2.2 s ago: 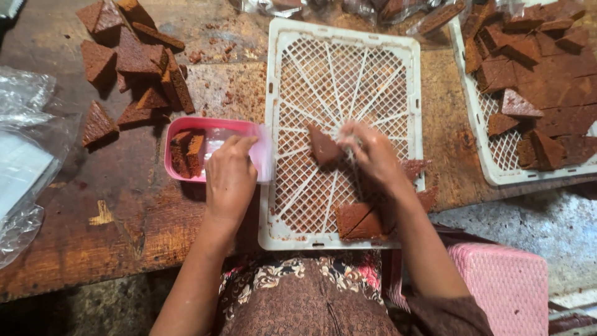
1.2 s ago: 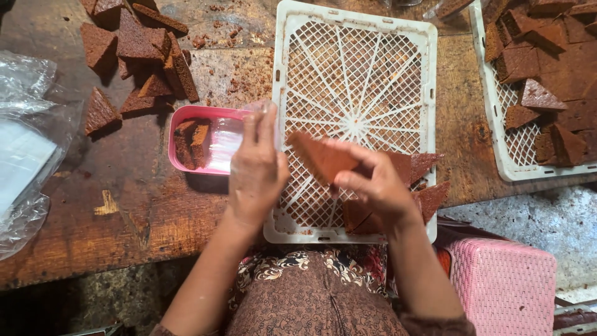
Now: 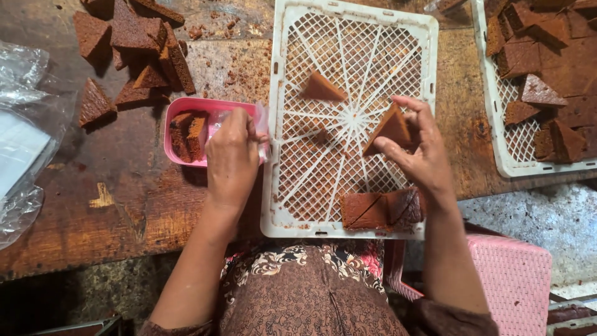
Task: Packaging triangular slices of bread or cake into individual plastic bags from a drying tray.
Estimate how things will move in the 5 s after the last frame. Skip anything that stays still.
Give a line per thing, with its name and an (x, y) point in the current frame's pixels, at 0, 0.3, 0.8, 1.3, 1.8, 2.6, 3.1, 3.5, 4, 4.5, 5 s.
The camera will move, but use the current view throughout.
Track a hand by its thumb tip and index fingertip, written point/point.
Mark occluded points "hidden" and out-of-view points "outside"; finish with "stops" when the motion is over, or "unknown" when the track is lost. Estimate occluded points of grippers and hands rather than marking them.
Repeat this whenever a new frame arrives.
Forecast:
triangular brown cake slice: (322, 89) (229, 22) (229, 22) (229, 22) (266, 50) hidden hidden hidden hidden hidden hidden
triangular brown cake slice: (389, 131) (355, 143) (312, 156) outside outside hidden hidden hidden hidden hidden hidden
small triangular brown cake slice: (422, 159) (422, 159) (422, 159) (422, 159) (422, 159) (422, 159) (358, 153) (345, 150) (356, 142) (316, 174) hidden
small clear plastic bag: (258, 131) (259, 138) (277, 136) outside outside hidden hidden hidden hidden hidden hidden
small clear plastic bag: hidden hidden hidden hidden hidden (265, 127) (268, 140) (264, 126) (260, 141) (271, 132) hidden
left hand: (261, 136)/(254, 135) (255, 145)/(252, 139) (280, 159)/(297, 125) (268, 137)/(254, 102) (249, 146)/(258, 119) (271, 143)/(269, 113) (268, 140)/(264, 136) (273, 133)/(261, 114) (253, 134)/(256, 133) (282, 158)/(301, 127) (263, 140)/(263, 109)
right hand: (375, 149)/(394, 105) (362, 153)/(373, 125) (312, 169)/(323, 144) outside (284, 64)/(273, 48) (444, 120)/(477, 97) (358, 164)/(358, 135) (349, 161)/(342, 135) (357, 158)/(362, 133) (319, 189)/(322, 156) (389, 135)/(385, 115)

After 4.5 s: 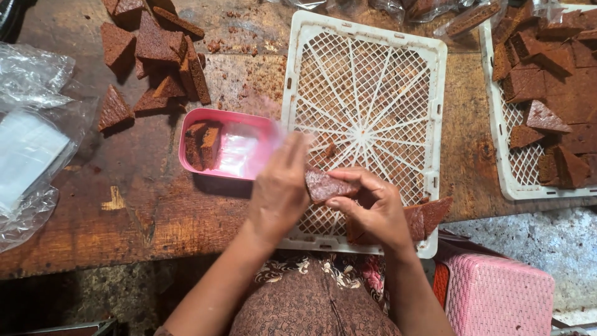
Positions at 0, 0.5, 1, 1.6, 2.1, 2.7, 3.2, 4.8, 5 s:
triangular brown cake slice: (359, 221) (359, 221) (387, 177) (351, 178) hidden hidden hidden hidden hidden
triangular brown cake slice: (364, 236) (364, 236) (364, 236) (364, 236) (368, 220) (377, 169) (362, 164) hidden hidden
small clear plastic bag: hidden (278, 142) (271, 146) (353, 181) hidden hidden hidden hidden hidden
left hand: (294, 170)/(314, 142) (275, 152)/(278, 122) (265, 153)/(271, 146) (352, 197)/(382, 181) (269, 155)/(275, 146) (268, 155)/(274, 145) (269, 149)/(274, 143) (291, 151)/(295, 132) (262, 157)/(271, 119)
right hand: (328, 202)/(332, 170) (399, 154)/(397, 135) (377, 195)/(393, 166) (376, 166)/(369, 149) (372, 232)/(376, 208) (369, 183)/(374, 175) (354, 182)/(365, 160) (438, 185)/(432, 208) (483, 179)/(483, 140)

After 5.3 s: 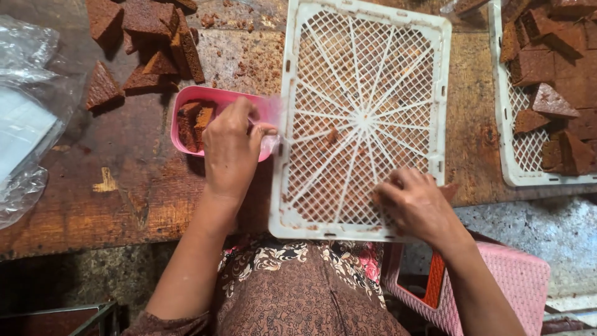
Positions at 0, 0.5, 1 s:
triangular brown cake slice: (384, 196) (335, 173) hidden
small clear plastic bag: (271, 126) (290, 117) (533, 18)
left hand: (272, 127)/(258, 123) (283, 161)/(302, 118) (308, 138)/(284, 98)
right hand: (398, 213)/(375, 186) (345, 187)/(350, 158) (461, 147)/(504, 124)

